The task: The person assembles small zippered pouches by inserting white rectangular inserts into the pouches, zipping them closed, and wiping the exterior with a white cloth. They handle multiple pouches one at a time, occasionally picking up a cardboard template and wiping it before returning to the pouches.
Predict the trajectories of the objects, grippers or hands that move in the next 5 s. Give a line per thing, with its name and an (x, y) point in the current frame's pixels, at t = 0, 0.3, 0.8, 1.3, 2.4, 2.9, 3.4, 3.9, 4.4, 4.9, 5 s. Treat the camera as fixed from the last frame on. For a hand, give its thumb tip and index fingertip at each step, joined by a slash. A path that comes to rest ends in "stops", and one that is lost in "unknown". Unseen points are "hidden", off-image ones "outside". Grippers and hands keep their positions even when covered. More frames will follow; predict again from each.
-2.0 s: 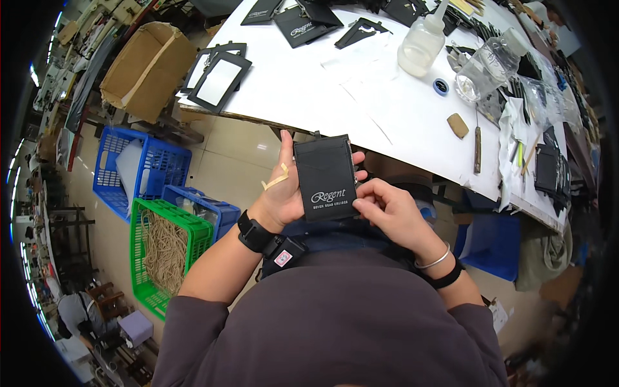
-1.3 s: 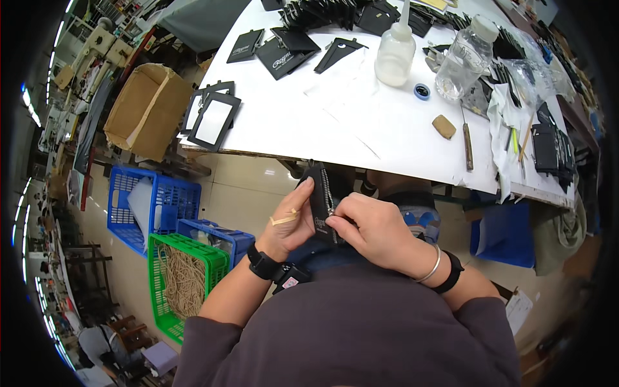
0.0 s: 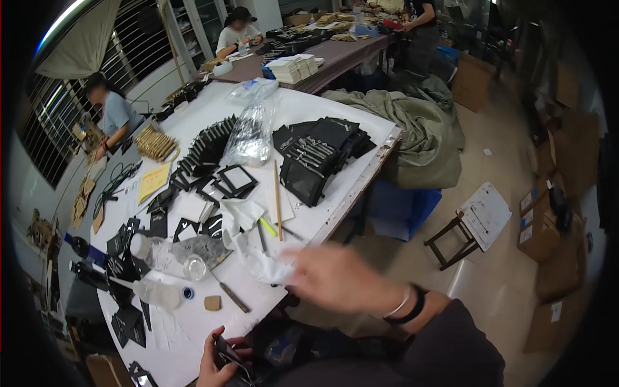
black zippered pouch with logo and window: (230, 360) (209, 342) hidden hidden hidden hidden (247, 377) outside outside outside outside
thin white foam sheet: hidden hidden hidden hidden hidden (426, 130) (283, 297) (230, 351) (233, 364) (215, 348) (213, 346)
left hand: (238, 364)/(223, 330) (208, 361)/(221, 344) (219, 366)/(231, 351) (224, 359)/(242, 347) (219, 363)/(229, 355) (208, 378)/(221, 355) outside/(253, 330) outside/(233, 365) outside/(235, 368) outside/(220, 363) outside/(212, 357)
right hand: (294, 278)/(289, 258) (420, 110)/(416, 107) (416, 148)/(411, 144) (398, 156)/(395, 153) (406, 153)/(408, 152) (435, 135)/(432, 137) (312, 284)/(306, 288) (258, 339)/(255, 341) (226, 356)/(227, 353) (244, 341)/(249, 342) (248, 322)/(252, 324)

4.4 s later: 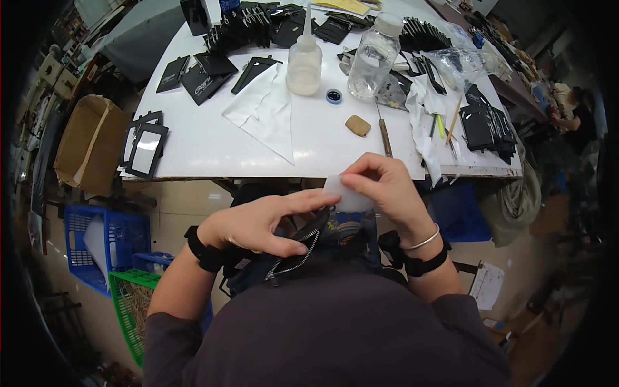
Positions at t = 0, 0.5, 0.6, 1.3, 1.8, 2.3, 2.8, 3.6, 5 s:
black zippered pouch with logo and window: (300, 246) (290, 222) (283, 220) (304, 236) (295, 240) (292, 226) (261, 198) (289, 221) (290, 210)
thin white foam sheet: (348, 194) (346, 163) (340, 159) (354, 181) (350, 196) (350, 171) (291, 233) (309, 244) hidden
left hand: (303, 254)/(336, 200) (289, 223)/(323, 183) (281, 219)/(310, 170) (302, 249)/(335, 195) (294, 252)/(331, 203) (294, 243)/(323, 185) (278, 208)/(261, 159) (297, 235)/(286, 177) (311, 223)/(301, 170)
right hand: (346, 180)/(345, 179) (373, 182)/(371, 186) (390, 171)/(387, 175) (394, 168)/(387, 171) (392, 204)/(393, 201) (354, 185)/(345, 184) (294, 222)/(308, 216) (301, 227)/(295, 215) (293, 227)/(293, 227)

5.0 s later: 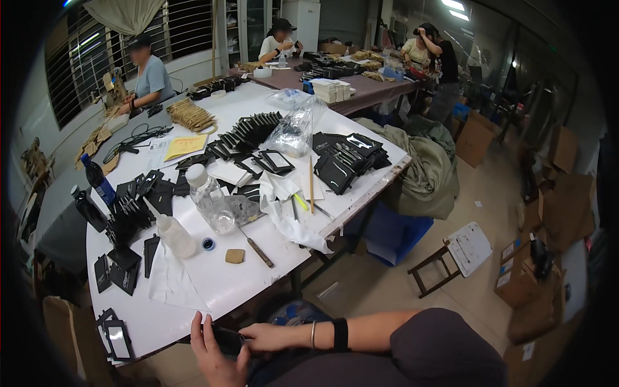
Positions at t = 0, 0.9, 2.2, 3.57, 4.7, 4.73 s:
black zippered pouch with logo and window: (227, 342) (237, 339) (208, 337) (214, 330) (203, 329) (203, 329)
left hand: (243, 343)/(206, 317) (250, 347)/(221, 314) (207, 340)/(205, 328) (230, 345)/(215, 328) (208, 341)/(206, 328) (205, 340)/(206, 328)
right hand: (243, 350)/(244, 350) (239, 345)/(235, 341) (233, 335)/(224, 328) (248, 339)/(245, 335) (219, 285)/(210, 262) (223, 297)/(215, 279)

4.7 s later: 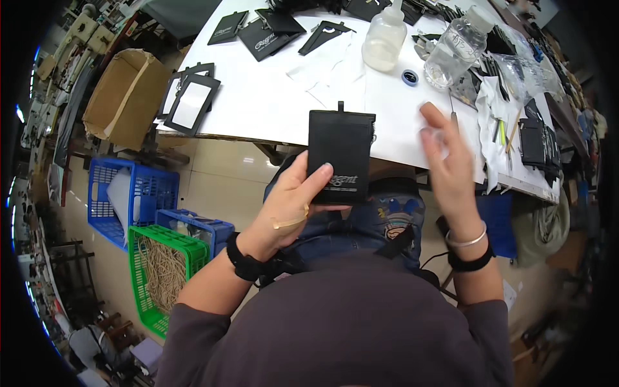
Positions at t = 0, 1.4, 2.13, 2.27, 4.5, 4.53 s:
black zippered pouch with logo and window: (339, 158) (328, 159) (302, 155) (297, 154) (215, 101) (215, 101)
left hand: (332, 173)/(340, 158) (297, 151)/(311, 126) (275, 130)/(302, 130) (255, 122)/(287, 124) (366, 218)/(389, 193) (365, 219)/(388, 193)
right hand: (404, 146)/(410, 120) (336, 199)/(347, 170) (330, 190)/(336, 201) (324, 188)/(329, 198) (528, 162)/(540, 163) (527, 162)/(540, 163)

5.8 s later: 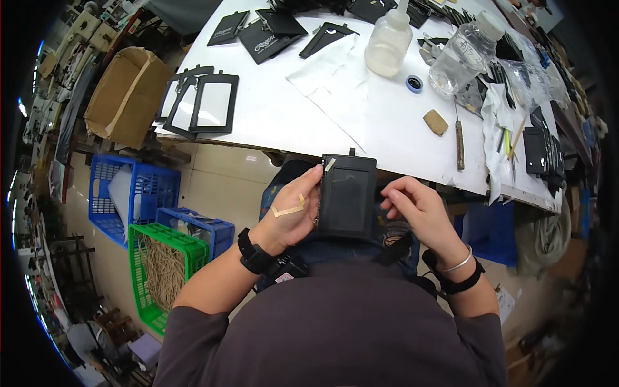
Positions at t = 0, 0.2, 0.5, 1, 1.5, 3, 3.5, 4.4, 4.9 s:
black zippered pouch with window: (346, 196) (347, 197) (347, 204) (349, 220) (346, 228) (340, 225) (344, 222) (346, 217) (365, 245)
small beige tape strip: (330, 164) (332, 166) (333, 171) (343, 186) (355, 197) (344, 217) (306, 211) hidden hidden
left hand: (317, 167)/(342, 172) (319, 168)/(343, 175) (320, 171)/(344, 175) (334, 185)/(351, 190) (346, 195)/(351, 208) (337, 192)/(350, 195) (327, 184)/(346, 190) (320, 181)/(355, 197) (323, 215)/(348, 214)
right hand: (391, 195)/(385, 196) (378, 199)/(373, 205) (377, 204)/(373, 212) (384, 196)/(381, 190) (368, 199)/(368, 193) (356, 216)/(360, 213) (401, 187)/(399, 183) (368, 194)/(367, 191) (346, 214)/(354, 200)

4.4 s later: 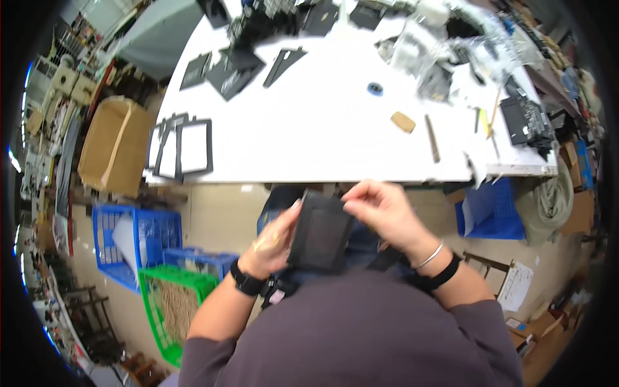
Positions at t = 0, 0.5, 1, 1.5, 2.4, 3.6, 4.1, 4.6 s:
black zippered pouch with window: (321, 232) (312, 250) (327, 264) (316, 230) (306, 238) (319, 268) (319, 250) (321, 255)
white rectangular card insert: hidden hidden (453, 31) (453, 31) (441, 35) (368, 225) (327, 241) (333, 242)
left hand: (299, 202)/(336, 210) (305, 233)/(334, 228) (327, 267)/(337, 245) (312, 239)/(339, 207) (292, 226)/(333, 212) (303, 234)/(360, 256) (291, 203)/(359, 234) (294, 217)/(361, 239)
right hand: (346, 206)/(345, 203) (328, 229)/(332, 214) (348, 272)/(343, 257) (448, 91)/(444, 90) (453, 41)/(451, 51) (389, 196)/(380, 192) (354, 205)/(354, 204) (352, 211)/(352, 210)

